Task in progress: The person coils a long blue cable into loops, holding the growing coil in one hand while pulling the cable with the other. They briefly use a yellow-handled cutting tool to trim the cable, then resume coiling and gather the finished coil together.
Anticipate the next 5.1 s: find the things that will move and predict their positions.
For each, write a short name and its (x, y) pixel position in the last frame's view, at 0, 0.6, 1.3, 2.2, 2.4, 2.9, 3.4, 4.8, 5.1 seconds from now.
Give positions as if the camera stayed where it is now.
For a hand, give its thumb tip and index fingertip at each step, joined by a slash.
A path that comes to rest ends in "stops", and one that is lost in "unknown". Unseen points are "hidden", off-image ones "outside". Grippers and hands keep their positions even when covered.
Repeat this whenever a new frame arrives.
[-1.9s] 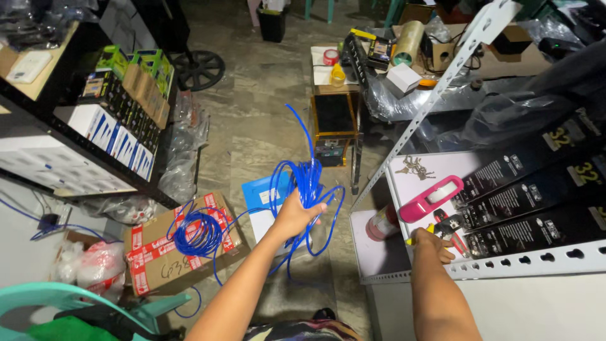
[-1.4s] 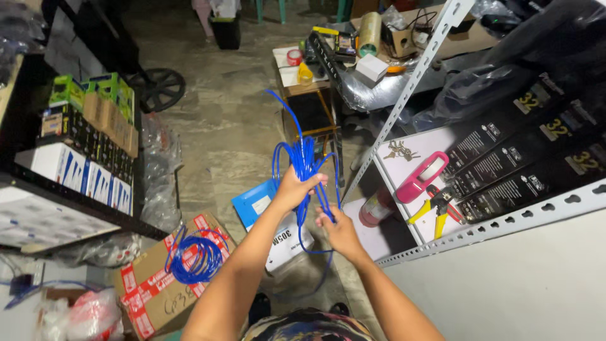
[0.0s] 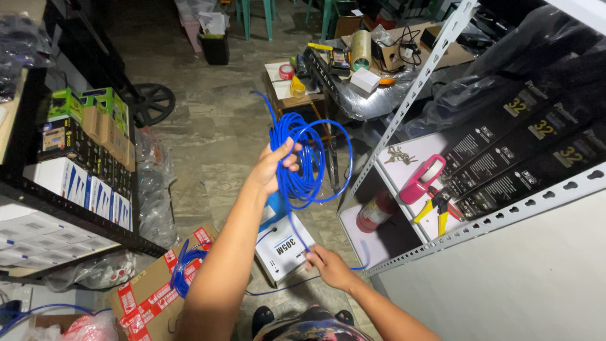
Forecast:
coiled blue cable: (298, 161) (311, 170) (318, 192) (363, 213) (371, 224) (375, 244) (378, 241) (390, 246) (391, 244)
left hand: (288, 139)/(292, 140) (333, 184)/(325, 183) (329, 195)/(325, 192) (367, 182)/(366, 177) (377, 197)/(373, 189) (388, 222)/(387, 221) (389, 225)/(386, 219) (402, 241)/(391, 229) (410, 235)/(399, 228)
right hand: (308, 255)/(307, 257) (359, 182)/(353, 172) (333, 206)/(332, 188) (382, 193)/(393, 184) (389, 205)/(401, 202) (399, 230)/(406, 236) (407, 217)/(411, 204) (405, 222)/(408, 236) (417, 215)/(424, 223)

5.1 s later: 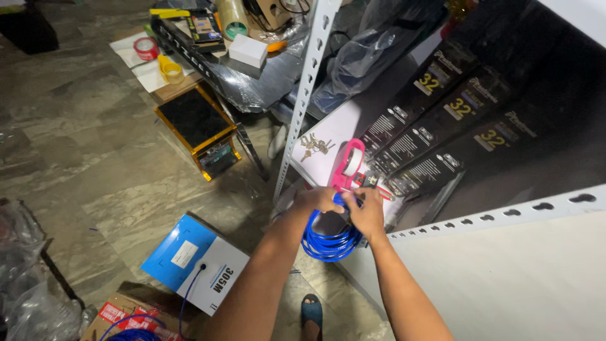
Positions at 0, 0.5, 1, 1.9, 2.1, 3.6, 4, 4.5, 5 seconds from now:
coiled blue cable: (331, 230) (338, 227) (334, 240) (326, 267) (324, 277) (285, 263) (282, 256) (277, 258) (290, 242)
left hand: (347, 214)/(335, 207) (345, 208)/(338, 194) (338, 221)/(333, 208) (331, 248)/(329, 240) (328, 262)/(326, 249) (312, 233)/(301, 228) (307, 235)/(294, 221) (301, 212)/(292, 216) (299, 191)/(290, 202)
right hand: (348, 195)/(357, 196) (357, 172)/(353, 192) (355, 178)/(348, 186) (354, 172)/(335, 188) (350, 174)/(335, 188) (349, 200)/(338, 197) (281, 239)/(284, 220) (275, 248)/(270, 255) (306, 254)/(299, 267)

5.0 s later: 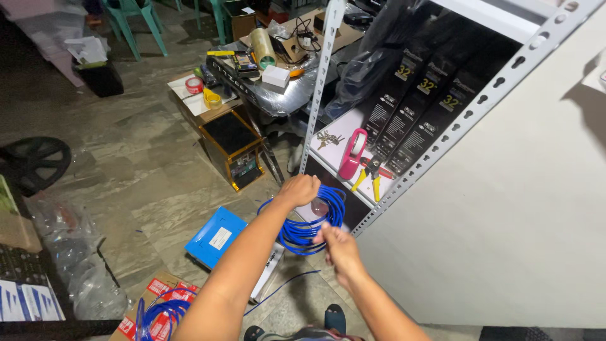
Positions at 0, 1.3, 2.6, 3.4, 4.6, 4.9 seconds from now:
coiled blue cable: (311, 223) (323, 231) (318, 229) (327, 233) (330, 208) (321, 209)
left hand: (317, 177)/(309, 190) (338, 206)/(327, 199) (323, 178)/(315, 191) (328, 191)/(320, 203) (309, 205)/(301, 198) (299, 211)/(287, 209)
right hand: (325, 224)/(319, 237) (346, 182)/(340, 191) (320, 203)/(313, 202) (330, 209)/(326, 209) (340, 198)/(342, 194) (327, 208)/(324, 206)

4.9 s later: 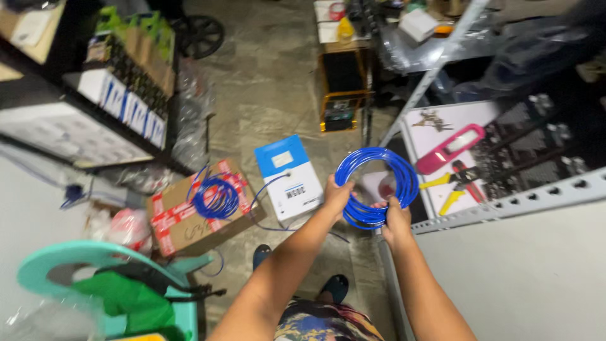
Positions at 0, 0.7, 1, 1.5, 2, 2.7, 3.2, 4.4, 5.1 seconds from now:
coiled blue cable: (376, 187) (277, 174) (223, 183) (194, 177) (223, 200) (213, 198) stops
long blue cable strand: (258, 204) (258, 204) (258, 204) (258, 204) (215, 194) (257, 191) (269, 194) (289, 143) (310, 111)
left hand: (356, 177)/(347, 169) (287, 187)/(276, 182) (243, 198)/(241, 198) (215, 191)/(213, 191) (238, 210)/(228, 223) (224, 212)/(199, 216) (322, 214)/(334, 221) (321, 112)/(325, 113) (382, 136)/(370, 136)
right hand: (388, 192)/(386, 189) (301, 173)/(297, 180) (256, 181)/(259, 186) (266, 202)/(271, 203) (280, 219)/(283, 214) (295, 219)/(302, 215) (324, 214)/(328, 207) (350, 189)/(350, 200) (380, 156)/(387, 155)

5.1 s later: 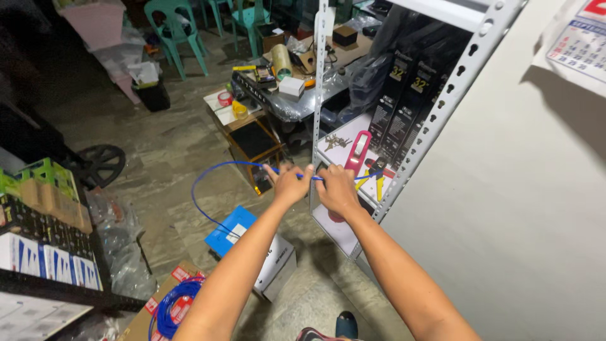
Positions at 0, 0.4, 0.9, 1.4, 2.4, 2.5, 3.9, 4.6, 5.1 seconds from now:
long blue cable strand: (251, 165) (258, 174) (232, 181) (221, 171) (228, 181) (229, 181) (253, 149) (278, 162) (265, 178)
left hand: (309, 168)/(300, 173) (264, 160)/(257, 172) (313, 165)/(314, 162) (313, 163)/(311, 163) (321, 179)/(317, 174) (323, 179)/(318, 175) (222, 140)/(234, 155) (272, 148)/(275, 151) (234, 149)/(246, 151)
right hand: (316, 183)/(320, 180) (347, 171)/(351, 168) (322, 166)/(325, 161) (335, 164)/(329, 161) (339, 178)/(333, 170) (340, 179)/(334, 171) (337, 171)/(328, 189) (306, 167)/(302, 180) (293, 180)/(301, 166)

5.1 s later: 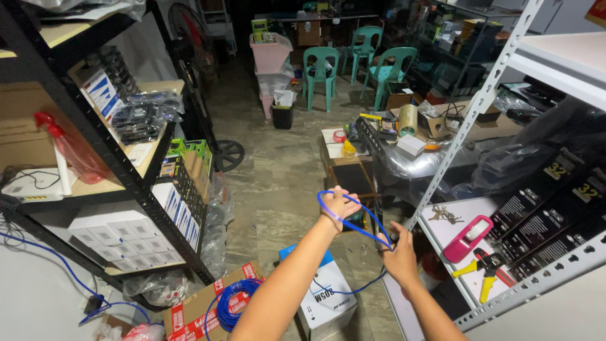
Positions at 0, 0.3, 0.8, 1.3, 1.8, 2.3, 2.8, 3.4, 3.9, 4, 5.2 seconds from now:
long blue cable strand: (358, 220) (371, 219) (378, 246) (367, 260) (352, 238) (352, 239) (352, 246) (357, 256) (355, 236) (363, 224) (347, 205)
left hand: (341, 183)/(349, 188) (364, 224)/(376, 230) (392, 275)/(388, 273) (367, 247)/(363, 235) (357, 223)/(344, 217) (365, 217)/(356, 220) (366, 220)/(362, 233) (368, 218)/(363, 236) (364, 198)/(363, 215) (368, 186)/(369, 203) (369, 226)/(361, 223)
right hand: (384, 234)/(396, 223) (401, 215)/(401, 216) (399, 227)/(399, 224) (371, 243)/(368, 228) (381, 239)/(374, 238) (382, 230)/(378, 232) (387, 222)/(390, 224) (373, 227)/(374, 238) (376, 273)/(376, 271) (361, 276)/(361, 277) (370, 261)/(369, 258)

